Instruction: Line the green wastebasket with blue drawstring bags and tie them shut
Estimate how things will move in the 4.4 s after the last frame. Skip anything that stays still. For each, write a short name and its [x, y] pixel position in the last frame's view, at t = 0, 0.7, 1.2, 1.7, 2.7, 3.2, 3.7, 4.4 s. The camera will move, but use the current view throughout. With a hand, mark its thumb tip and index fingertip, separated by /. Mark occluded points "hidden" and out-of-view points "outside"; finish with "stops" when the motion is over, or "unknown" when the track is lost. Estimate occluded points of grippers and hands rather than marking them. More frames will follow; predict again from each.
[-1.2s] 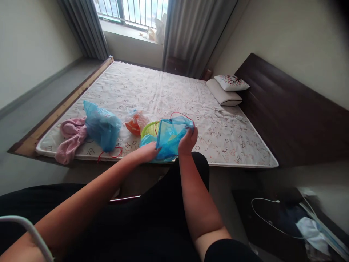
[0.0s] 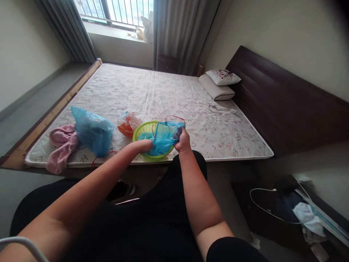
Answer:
blue drawstring bag: [164, 138] [158, 138] [153, 143] [155, 147] [153, 141] [156, 152] [153, 147] [148, 149]
right hand: [182, 125]/[181, 130] [187, 131]/[185, 132] [176, 135]/[178, 133] [165, 148]/[163, 145] [185, 137]/[180, 137] [176, 141]/[176, 145] [179, 136]/[179, 129] [168, 140]/[167, 139]

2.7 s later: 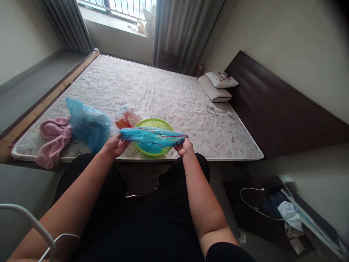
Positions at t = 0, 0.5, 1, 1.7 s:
blue drawstring bag: [153, 138] [154, 149] [152, 145] [147, 146]
left hand: [125, 132]/[127, 131] [135, 150]/[135, 149] [127, 138]/[123, 131] [131, 141]/[127, 141]
right hand: [184, 136]/[179, 136] [175, 140]/[175, 144] [178, 135]/[179, 128] [167, 139]/[167, 138]

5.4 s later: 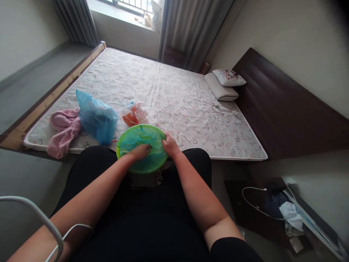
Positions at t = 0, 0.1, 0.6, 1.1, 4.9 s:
blue drawstring bag: [145, 146] [141, 150] [135, 152] [139, 154] [139, 146]
green plastic wastebasket: [142, 149] [139, 152] [135, 155] [135, 152] [139, 144]
left hand: [149, 150]/[151, 151] [148, 146]/[150, 147] [149, 149]/[148, 149] [141, 143]/[145, 142] [121, 133]/[123, 132]
right hand: [163, 141]/[159, 134] [159, 143]/[155, 135] [157, 143]/[152, 136] [155, 139]/[151, 135] [145, 120]/[147, 114]

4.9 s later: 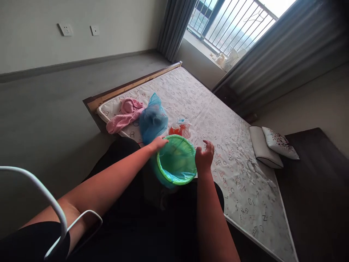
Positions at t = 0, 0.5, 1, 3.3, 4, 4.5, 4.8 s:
blue drawstring bag: [176, 162] [174, 165] hidden [174, 160] [179, 158] [180, 158] [184, 155]
green plastic wastebasket: [176, 161] [168, 159] hidden [184, 164] [194, 165] [193, 165] [199, 160]
orange and white plastic bag: [179, 129] [202, 126] [237, 122] [171, 151] [174, 148] [173, 150] [177, 151]

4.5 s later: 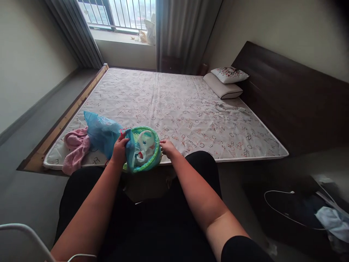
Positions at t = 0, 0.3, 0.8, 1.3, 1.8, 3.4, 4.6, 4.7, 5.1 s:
blue drawstring bag: [141, 151] [145, 146] [149, 141] [145, 139] [139, 138] [147, 141] [151, 145] [151, 146] [150, 143]
green plastic wastebasket: [142, 151] [148, 141] stops
orange and white plastic bag: [145, 146] [149, 144] [153, 140] [148, 139] [139, 134] hidden hidden hidden hidden
right hand: [156, 143]/[159, 143] [167, 131]/[167, 131] [158, 129]/[156, 129] [167, 112]/[165, 110] [144, 106]/[140, 102] [146, 105]/[147, 113] unknown

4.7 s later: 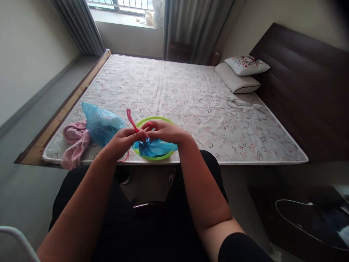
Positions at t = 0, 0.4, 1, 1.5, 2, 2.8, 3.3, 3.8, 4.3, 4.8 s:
blue drawstring bag: [155, 148] [155, 145] [155, 145] [155, 145] [159, 142] [154, 147] [140, 140] [126, 132] [122, 125] [129, 127]
green plastic wastebasket: [154, 140] [154, 140] [154, 140] [154, 140] [154, 140] [156, 143] [163, 139] [171, 131] stops
left hand: [145, 134]/[144, 138] [142, 130]/[144, 132] [138, 129]/[139, 130] [140, 131]/[143, 133] [151, 142]/[152, 147] [141, 143]/[132, 132] [151, 141]/[150, 138] unknown
right hand: [143, 136]/[142, 134] [149, 131]/[148, 130] [143, 130]/[143, 124] [141, 119]/[142, 120] [171, 98]/[167, 104] [158, 139]/[158, 139] unknown

